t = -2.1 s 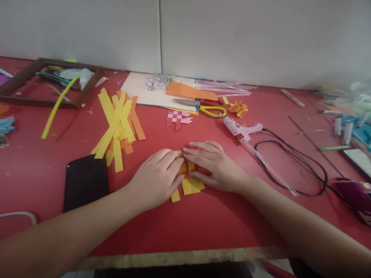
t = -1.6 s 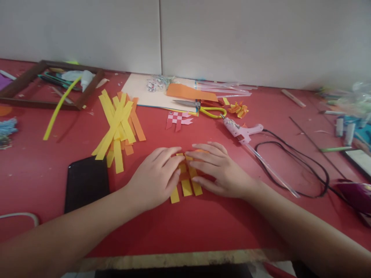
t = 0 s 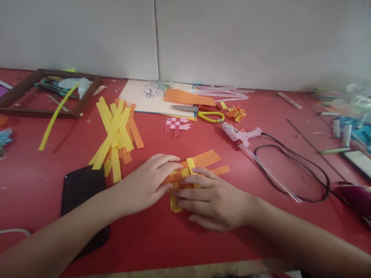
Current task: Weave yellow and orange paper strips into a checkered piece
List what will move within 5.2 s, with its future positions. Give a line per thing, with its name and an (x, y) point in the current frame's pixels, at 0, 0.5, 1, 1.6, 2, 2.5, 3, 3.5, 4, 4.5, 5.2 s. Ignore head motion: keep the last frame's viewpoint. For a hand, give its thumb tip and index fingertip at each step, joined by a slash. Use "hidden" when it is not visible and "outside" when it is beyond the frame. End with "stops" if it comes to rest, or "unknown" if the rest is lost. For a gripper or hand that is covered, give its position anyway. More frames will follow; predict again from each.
left hand: (171, 180)/(182, 169) (167, 177)/(172, 173) (167, 173)/(166, 178) (165, 162)/(166, 166) (184, 194)/(187, 169) (174, 175)/(181, 169) (177, 181)/(180, 172) (181, 195)/(183, 175) (179, 194)/(184, 174) (172, 181)/(180, 168) (175, 182)/(180, 169)
right hand: (191, 218)/(178, 206) (191, 222)/(173, 208) (193, 224)/(175, 209) (204, 167)/(195, 161) (200, 177)/(196, 166) (197, 178)/(189, 167) (192, 182)/(186, 170) (194, 186)/(188, 169) (194, 186)/(187, 170) (195, 212)/(187, 205) (195, 206)/(186, 200)

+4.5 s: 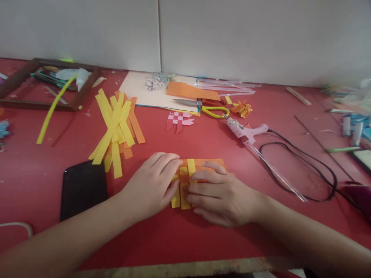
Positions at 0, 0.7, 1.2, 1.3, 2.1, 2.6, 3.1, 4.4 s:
left hand: (175, 178)/(182, 164) (177, 179)/(183, 166) (181, 186)/(183, 166) (182, 188)/(183, 168) (182, 181)/(183, 174) (182, 180)/(185, 175) (180, 180)/(184, 174) (162, 156)/(166, 156)
right hand: (198, 210)/(189, 202) (198, 204)/(188, 198) (199, 192)/(190, 176) (200, 191)/(191, 168) (202, 175)/(192, 166) (197, 178)/(189, 168) (196, 178)/(188, 170) (217, 161)/(209, 158)

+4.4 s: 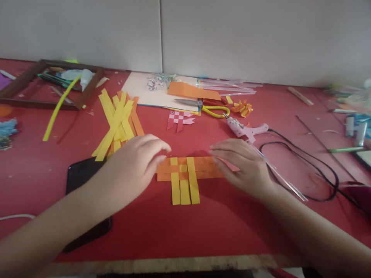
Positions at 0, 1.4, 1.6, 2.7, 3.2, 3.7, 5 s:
left hand: (163, 154)/(167, 153) (158, 170)/(153, 170) (156, 171)/(152, 170) (151, 171)/(145, 168) (167, 193)/(167, 167) (166, 195)/(167, 168) (165, 207)/(165, 166)
right hand: (216, 159)/(208, 156) (191, 203)/(172, 180) unknown

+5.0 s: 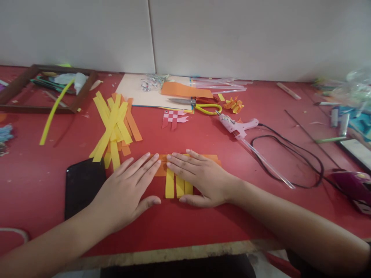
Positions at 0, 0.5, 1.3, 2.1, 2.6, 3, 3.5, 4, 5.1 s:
left hand: (162, 202)/(161, 163) (160, 212)/(163, 167) (162, 221)/(164, 168) (171, 180)/(173, 158) (176, 182)/(174, 158) (177, 180)/(179, 158) (176, 183)/(179, 161) stops
right hand: (181, 201)/(168, 165) (181, 202)/(168, 165) (181, 204)/(167, 164) (190, 175)/(186, 160) (188, 178)/(183, 160) (189, 175)/(183, 159) stops

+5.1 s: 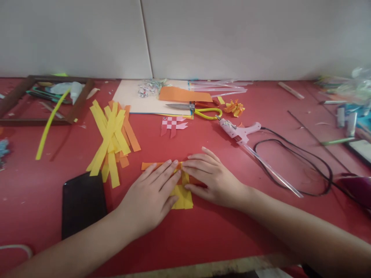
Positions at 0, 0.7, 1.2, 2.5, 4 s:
yellow and orange woven paper piece: (180, 181) (178, 182) (178, 180) (177, 185) (173, 186)
left hand: (176, 194)/(180, 173) (168, 166)/(171, 164) (168, 167)/(169, 162) (169, 168)/(173, 163) (177, 190)/(178, 158)
right hand: (187, 185)/(182, 171) (186, 169)/(183, 170) (185, 163)/(184, 161) (181, 169)/(179, 167) (180, 170)/(175, 168)

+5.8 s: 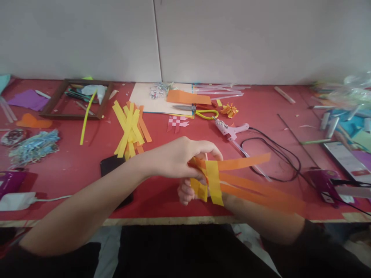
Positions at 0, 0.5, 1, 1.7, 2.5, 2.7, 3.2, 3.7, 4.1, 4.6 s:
yellow and orange woven paper piece: (210, 178) (204, 182) (190, 169) (187, 167) (182, 166) stops
left hand: (204, 177)/(218, 164) (202, 171)/(217, 167) (183, 159)/(202, 158) (178, 161)/(174, 155) (169, 164)/(176, 155) (180, 171)/(180, 157) (178, 170)/(180, 158) (169, 158)/(176, 157) (168, 157)/(175, 159) (178, 168)/(179, 159)

